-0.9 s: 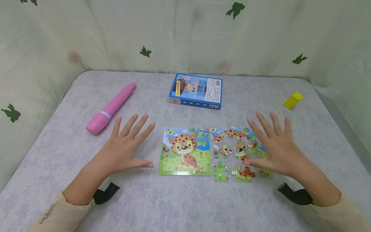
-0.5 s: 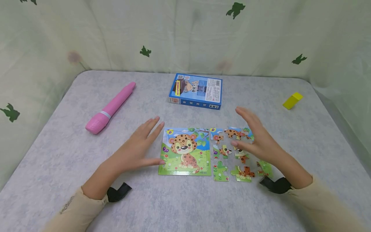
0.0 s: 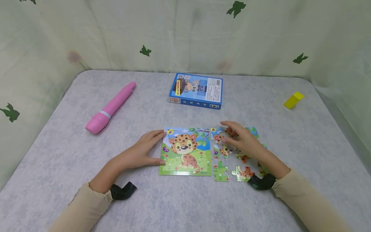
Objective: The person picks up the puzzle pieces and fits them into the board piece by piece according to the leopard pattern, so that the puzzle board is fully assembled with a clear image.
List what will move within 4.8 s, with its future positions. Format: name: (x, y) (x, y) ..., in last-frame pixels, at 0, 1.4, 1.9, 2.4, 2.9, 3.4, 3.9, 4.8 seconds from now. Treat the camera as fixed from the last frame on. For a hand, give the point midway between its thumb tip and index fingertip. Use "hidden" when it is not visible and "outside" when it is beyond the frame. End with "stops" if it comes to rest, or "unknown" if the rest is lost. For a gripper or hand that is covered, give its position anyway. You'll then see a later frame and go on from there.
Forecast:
puzzle corner piece with yellow logo: (217, 135) (176, 137) (174, 137) stops
puzzle piece with leopard forehead: (231, 132) (231, 132) (231, 132) (231, 132) (231, 132) (231, 132) (234, 132) (207, 129)
right hand: (216, 131) (174, 138) (171, 138) (169, 136) (203, 126) (231, 129) (231, 132) (206, 131)

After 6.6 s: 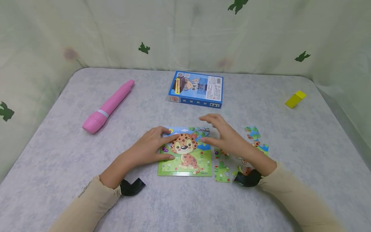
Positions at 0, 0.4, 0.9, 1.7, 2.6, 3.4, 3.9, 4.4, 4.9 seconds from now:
puzzle corner piece with leaves and sky: (253, 133) (253, 133) (253, 133) (256, 128) (203, 140) (200, 137) stops
right hand: (195, 128) (239, 120) (250, 127) (253, 127) (200, 139) (195, 138) (211, 140) (218, 150) (215, 150)

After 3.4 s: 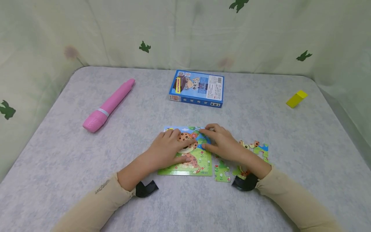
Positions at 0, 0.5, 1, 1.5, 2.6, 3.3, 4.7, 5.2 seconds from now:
puzzle piece with cheek and purple butterfly: (222, 151) (222, 151) (223, 150) (220, 148) (176, 148) (174, 148) stops
left hand: (188, 150) (170, 145) (161, 150) (161, 151) (162, 155) stops
right hand: (195, 137) (211, 139) (219, 150) (216, 150) (169, 149) (170, 148) (236, 151) (236, 152)

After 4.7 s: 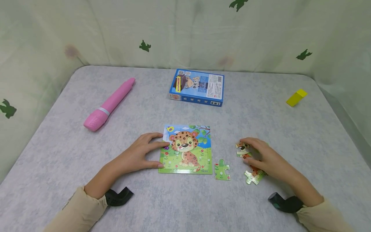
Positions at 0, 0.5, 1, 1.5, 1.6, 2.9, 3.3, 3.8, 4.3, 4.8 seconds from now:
puzzle piece with leopard nose: (243, 150) (241, 151) (225, 150) (189, 151) (187, 151) (186, 147) stops
puzzle edge piece with sky and grass: (261, 146) (261, 146) (261, 146) (261, 146) (261, 146) (261, 146) (261, 146) (260, 146) (258, 143) (215, 147)
left hand: (161, 155) (161, 155) (163, 156) (170, 159) (171, 160) (174, 162) stops
right hand: (236, 150) (237, 151) (222, 150) (189, 150) (187, 149) (224, 138) (250, 140) (250, 145) (248, 143) (207, 147)

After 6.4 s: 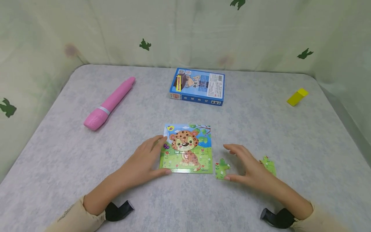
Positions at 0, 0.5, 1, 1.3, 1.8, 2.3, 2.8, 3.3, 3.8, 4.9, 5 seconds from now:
green grass puzzle corner piece: (222, 170) (222, 169) (221, 166) (200, 161) (173, 160) stops
puzzle piece with leopard body: (256, 171) (256, 171) (256, 171) (256, 171) (256, 171) (256, 171) (256, 171) (256, 171) (256, 171) (249, 171) (247, 171)
right hand: (218, 161) (219, 168) (217, 165) (197, 157) (170, 158) (167, 158) (170, 158) (218, 152) (248, 165) (245, 172) (243, 172)

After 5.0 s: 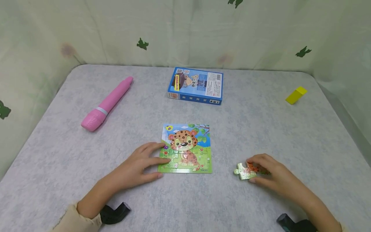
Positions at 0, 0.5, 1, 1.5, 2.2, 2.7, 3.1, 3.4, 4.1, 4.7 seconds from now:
puzzle piece with leopard body: (246, 171) (214, 162) (189, 159) (186, 160) stops
green puzzle corner piece with leopard tail: (268, 166) (268, 166) (268, 166) (268, 166) (268, 166) (268, 166) (268, 166) (267, 165) (235, 160) (201, 160)
right hand: (242, 171) (209, 163) (183, 161) (181, 161) (190, 161) (240, 158) (259, 164) (261, 164) (229, 157) (194, 157)

